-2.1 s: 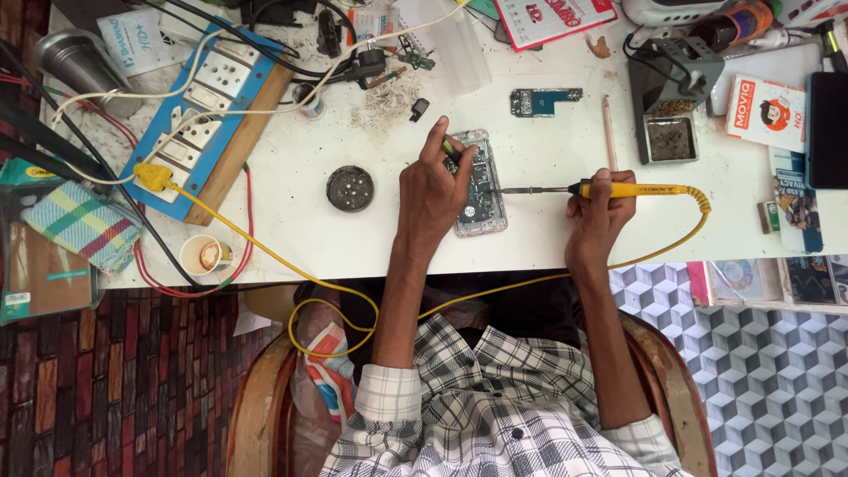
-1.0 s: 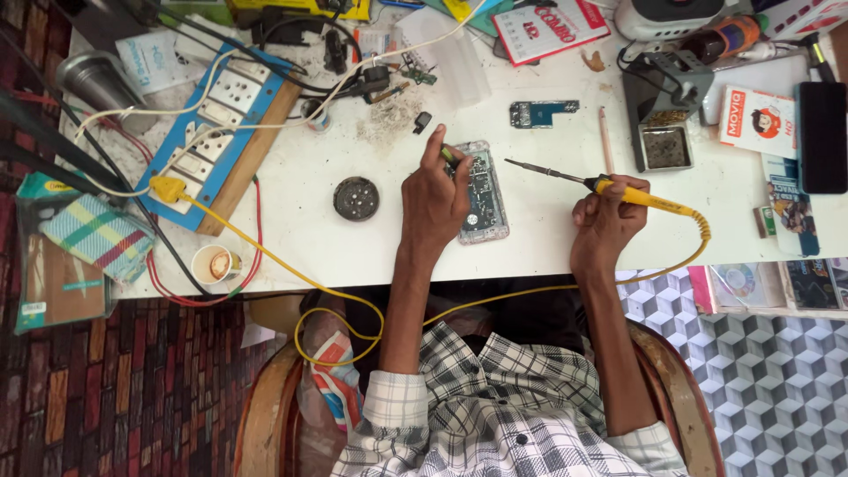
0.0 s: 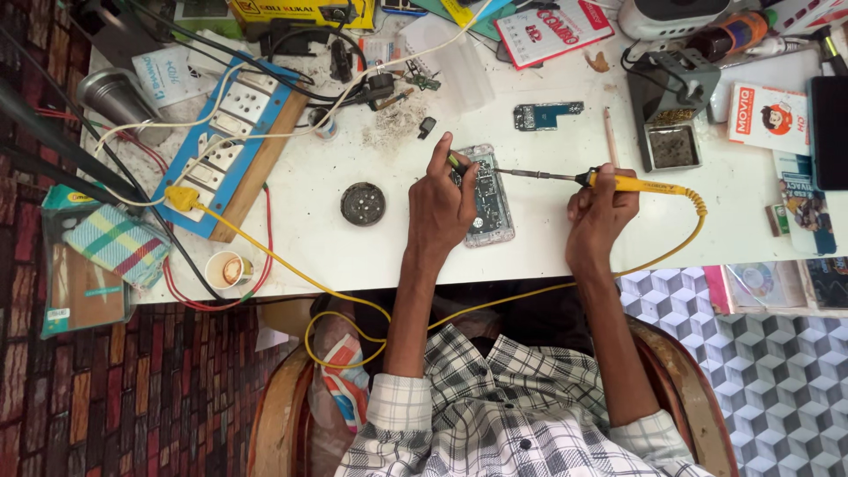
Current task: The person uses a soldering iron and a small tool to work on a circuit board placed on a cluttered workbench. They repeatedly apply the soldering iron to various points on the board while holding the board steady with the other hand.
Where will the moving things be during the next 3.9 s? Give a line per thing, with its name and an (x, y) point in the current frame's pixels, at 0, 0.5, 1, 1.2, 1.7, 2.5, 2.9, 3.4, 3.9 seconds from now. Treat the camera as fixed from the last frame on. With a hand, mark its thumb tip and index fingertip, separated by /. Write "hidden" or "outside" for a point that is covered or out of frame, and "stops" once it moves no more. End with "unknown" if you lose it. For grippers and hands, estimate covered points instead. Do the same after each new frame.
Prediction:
right hand: (611, 164)/(601, 179) (603, 166)/(596, 182) (602, 166)/(594, 182) (602, 166)/(594, 182) (599, 167)/(592, 179) (597, 167)/(591, 181) (596, 166)/(590, 180) (593, 167)/(589, 179) (588, 168)/(584, 180)

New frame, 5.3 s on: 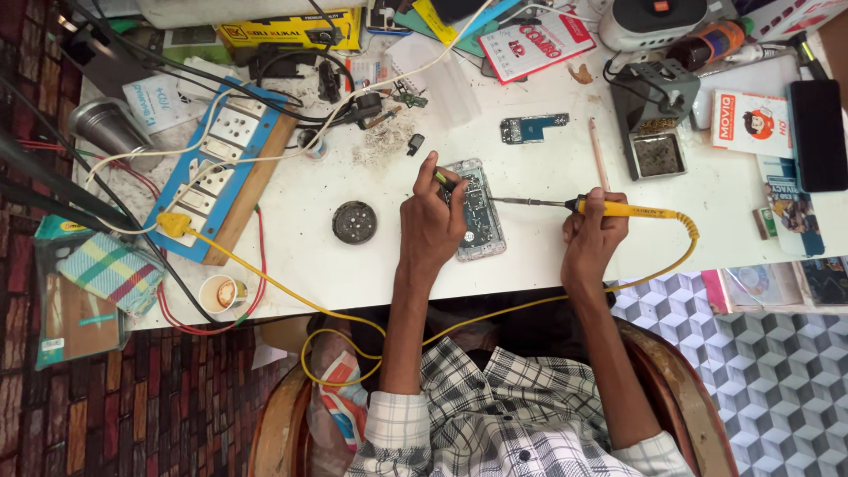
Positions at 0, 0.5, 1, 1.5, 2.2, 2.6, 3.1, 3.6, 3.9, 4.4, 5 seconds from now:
left hand: (462, 183)/(429, 151) (462, 184)/(430, 152) (462, 186)/(434, 157) (461, 186)/(438, 157) (469, 183)/(459, 168) (469, 182)/(458, 166) (470, 181)/(456, 158) (472, 182)/(459, 166) (469, 182)/(456, 160) (468, 183)/(454, 161) (469, 179)/(451, 155)

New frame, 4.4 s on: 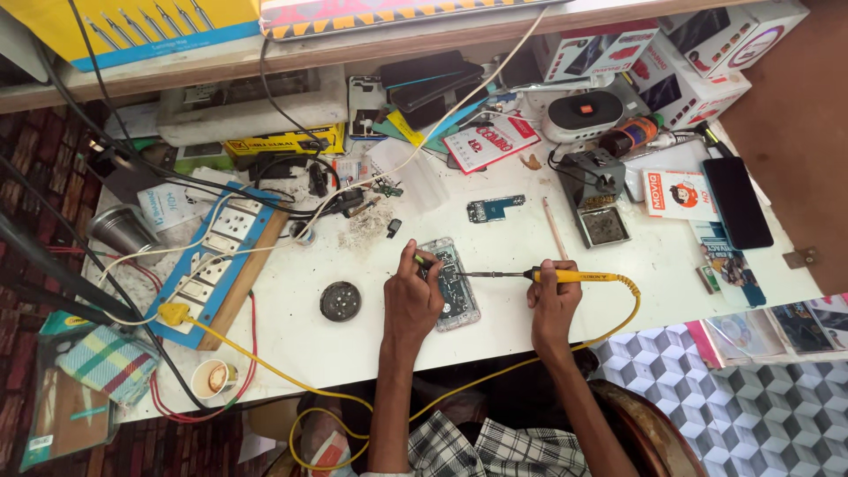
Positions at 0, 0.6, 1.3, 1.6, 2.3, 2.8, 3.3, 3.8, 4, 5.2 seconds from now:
left hand: (434, 265)/(420, 246) (433, 261)/(416, 241) (436, 261)/(424, 248) (436, 260)/(424, 245) (433, 261)/(413, 237) (434, 262)/(407, 236) (434, 264)/(405, 238) (433, 262)/(403, 236) (431, 263)/(405, 237) (433, 267)/(410, 239)

